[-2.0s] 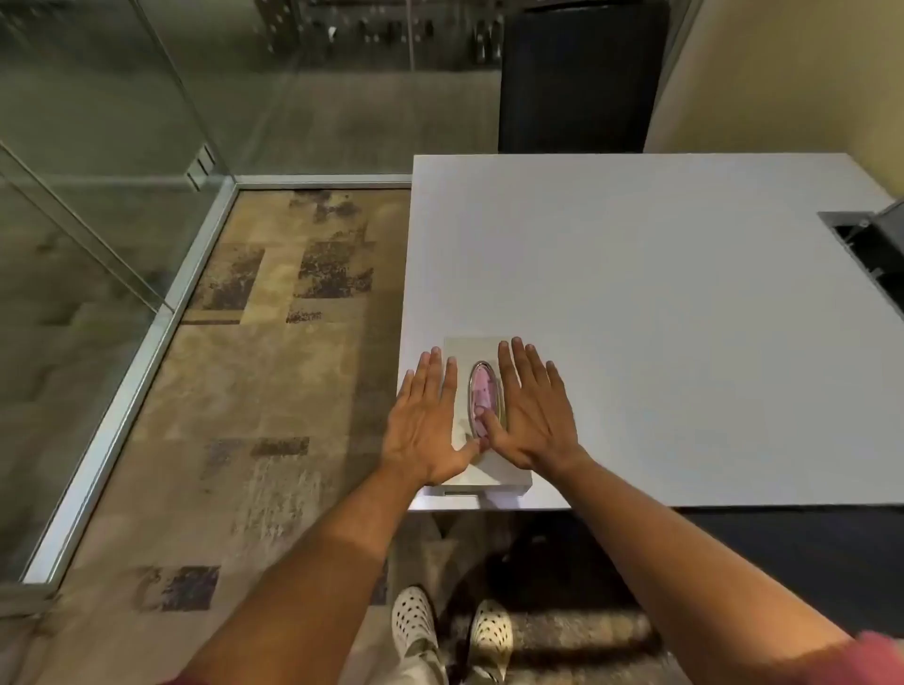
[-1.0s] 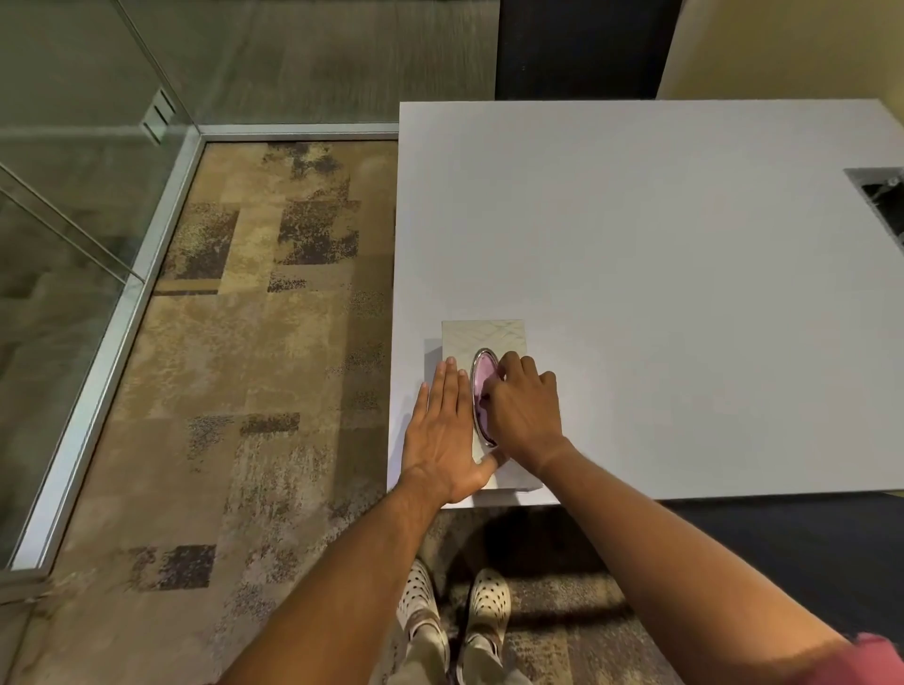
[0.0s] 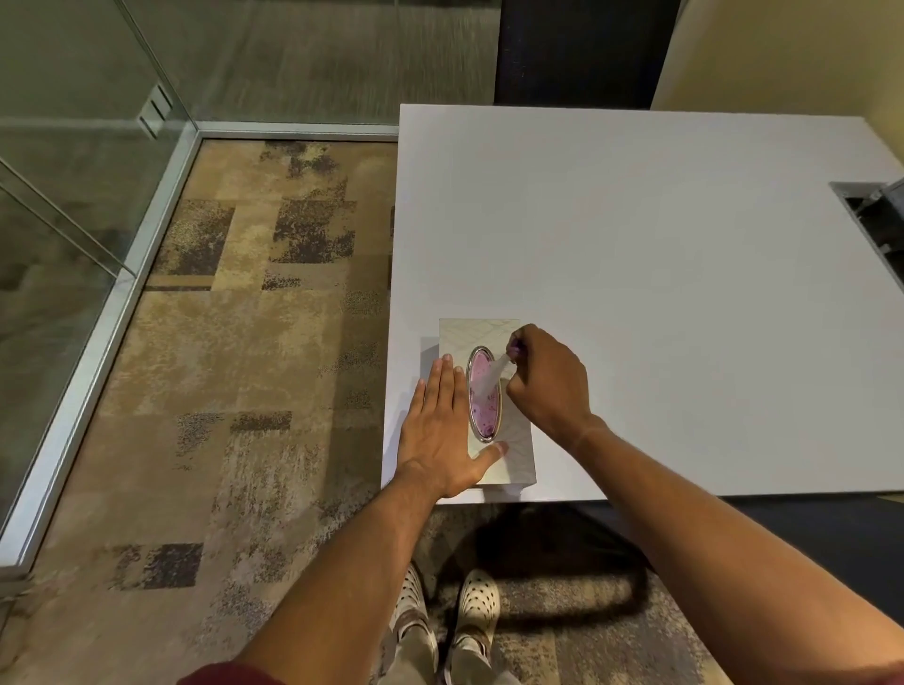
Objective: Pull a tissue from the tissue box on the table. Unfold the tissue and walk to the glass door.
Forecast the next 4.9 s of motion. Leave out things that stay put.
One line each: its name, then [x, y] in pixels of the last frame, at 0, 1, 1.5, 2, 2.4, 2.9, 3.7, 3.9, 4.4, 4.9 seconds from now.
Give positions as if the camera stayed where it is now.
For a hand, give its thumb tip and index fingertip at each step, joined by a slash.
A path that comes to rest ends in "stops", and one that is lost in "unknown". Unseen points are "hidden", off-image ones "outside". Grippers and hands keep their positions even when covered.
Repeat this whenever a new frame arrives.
white paper tissue: [496, 369] [531, 304] [536, 277] [531, 243] [522, 215] [506, 199] [520, 197] [525, 198] [544, 200] [536, 196]
left hand: [506, 439]/[457, 363] [509, 442]/[459, 366] [517, 347]/[462, 285] [524, 174]/[526, 193] [506, 106]/[504, 131] [445, 105]/[459, 123] [425, 113]/[435, 130] [415, 115]/[425, 134] [484, 165]/[486, 166] [477, 164]/[481, 140]
right hand: [517, 366]/[510, 355] [567, 253]/[557, 252] [572, 205]/[563, 205] [560, 126]/[543, 130] [535, 111]/[546, 96] [557, 177]/[533, 184] [542, 166]/[538, 182] [556, 152]/[554, 198] [580, 146]/[557, 172] [605, 198]/[595, 182]

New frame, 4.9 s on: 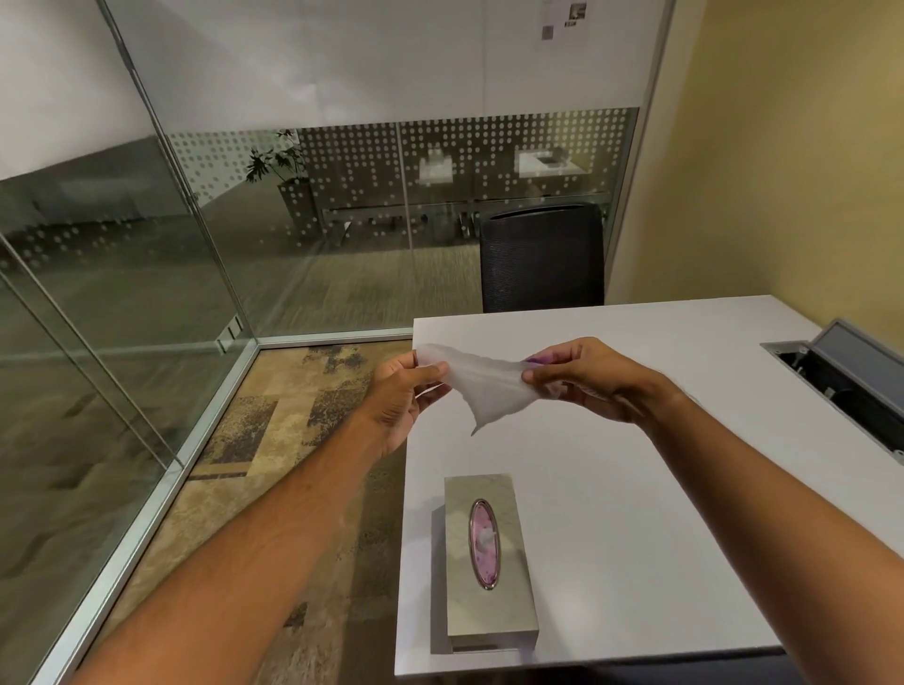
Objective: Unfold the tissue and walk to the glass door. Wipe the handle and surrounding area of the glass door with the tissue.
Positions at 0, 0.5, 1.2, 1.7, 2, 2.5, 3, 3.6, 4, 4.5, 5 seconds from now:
white paper tissue: [484, 383] [498, 380] [485, 398] [472, 425] [455, 419] [295, 384] outside hidden hidden hidden hidden
left hand: [447, 368]/[449, 356] [447, 374]/[438, 370] [439, 371]/[434, 372] [428, 380]/[426, 379] [410, 399]/[396, 384] [260, 466]/[164, 394] outside unknown
right hand: [525, 380]/[518, 372] [538, 360]/[533, 358] [506, 366]/[495, 381] [457, 401]/[450, 392] [438, 401]/[432, 394] [333, 411]/[312, 384] outside outside unknown

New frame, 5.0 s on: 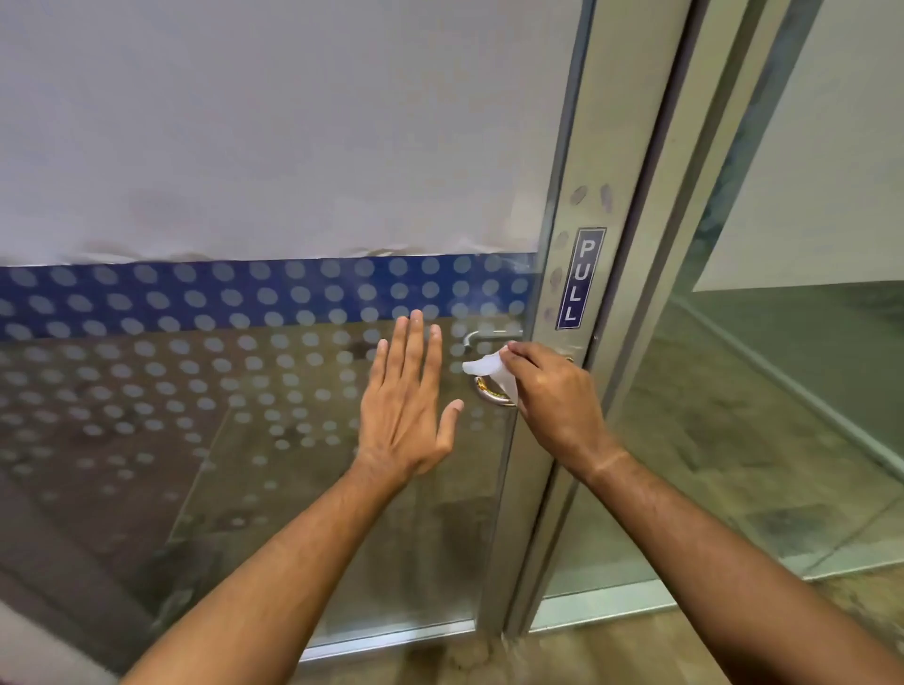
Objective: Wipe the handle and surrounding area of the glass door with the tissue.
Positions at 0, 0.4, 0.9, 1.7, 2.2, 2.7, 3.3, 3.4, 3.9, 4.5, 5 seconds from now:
white paper tissue: [492, 370] [466, 391] [474, 385] [481, 394] [529, 391] [524, 411] [531, 386] [540, 385] [555, 382] [549, 422] [582, 400]
left hand: [457, 399]/[427, 325] [440, 375]/[431, 315] [447, 354]/[433, 299] [447, 354]/[434, 299] stops
right hand: [519, 383]/[510, 356] [466, 411]/[473, 389] [492, 413]/[480, 386] [509, 416]/[494, 389] [551, 418]/[527, 387] [477, 426]/[477, 380] [544, 396]/[521, 384] [553, 399]/[529, 385] [579, 421]/[562, 377] [568, 413]/[559, 398] [610, 390]/[587, 366]

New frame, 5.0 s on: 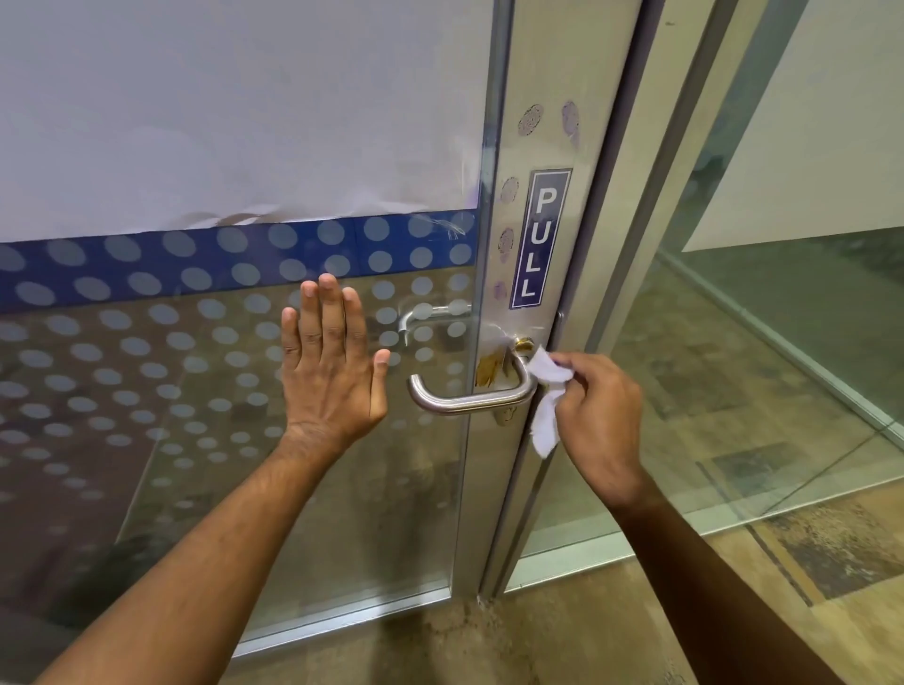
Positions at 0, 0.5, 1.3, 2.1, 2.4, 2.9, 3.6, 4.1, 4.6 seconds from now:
white paper tissue: [547, 395] [515, 362] [508, 365] [503, 366] [504, 360] [508, 361] [515, 372] [526, 357] [523, 368]
left hand: [381, 343]/[338, 281] [382, 346]/[338, 280] [382, 343]/[339, 283] [382, 343]/[339, 281] [381, 344]/[338, 282] [383, 345]/[340, 282] [382, 344]/[339, 283] [381, 344]/[338, 284] [397, 350]/[360, 285]
right hand: [580, 382]/[553, 352] [526, 372]/[514, 335] [508, 350]/[503, 338] [507, 364]/[500, 350] [506, 351]/[511, 334] [513, 351]/[514, 336] [513, 381]/[517, 364] [546, 346]/[550, 332] [553, 360]/[548, 347]

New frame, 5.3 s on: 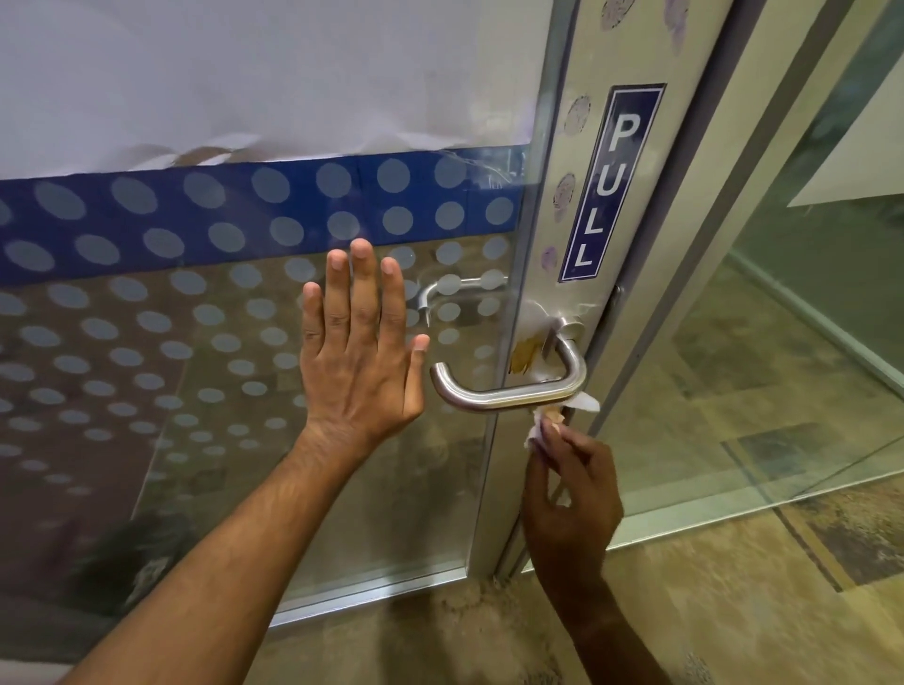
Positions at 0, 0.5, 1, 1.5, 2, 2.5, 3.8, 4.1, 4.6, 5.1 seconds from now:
white paper tissue: [555, 419] [505, 354] [500, 371] [506, 351] [527, 402] [536, 385] [533, 375] [516, 363] [531, 376] [545, 333]
right hand: [536, 444]/[547, 424] [470, 415]/[511, 349] [462, 420]/[489, 363] [477, 382]/[532, 323] [562, 414]/[539, 412] [544, 413]/[541, 414] [545, 394]/[554, 381] [540, 353]/[547, 355] [555, 375]/[571, 357] [546, 345]/[536, 331]

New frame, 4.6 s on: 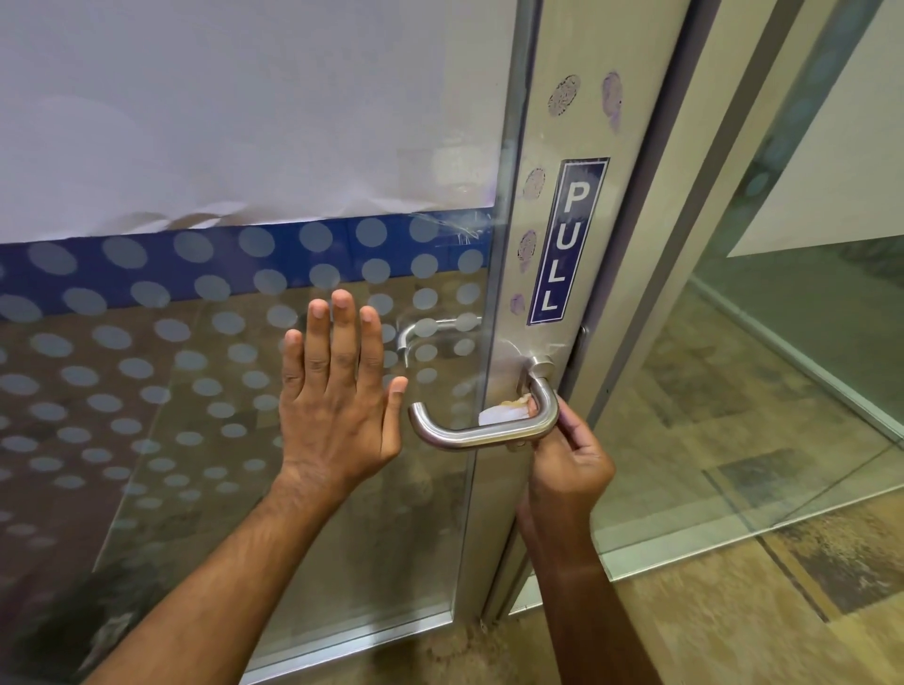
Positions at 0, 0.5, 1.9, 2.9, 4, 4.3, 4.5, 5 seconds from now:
white paper tissue: [507, 412] [518, 372] [537, 374] [557, 385] [555, 352] [536, 299] [516, 294] [505, 330]
left hand: [398, 369]/[358, 301] [398, 369]/[358, 301] [396, 372]/[357, 295] [405, 365]/[373, 286] [408, 358]/[362, 270] stops
right hand: [529, 412]/[545, 394] [519, 384]/[509, 370] [547, 370]/[553, 359] [549, 391]/[545, 386] [567, 361]/[581, 327] [542, 321]/[552, 287] [524, 316]/[524, 280] [518, 356]/[511, 319]

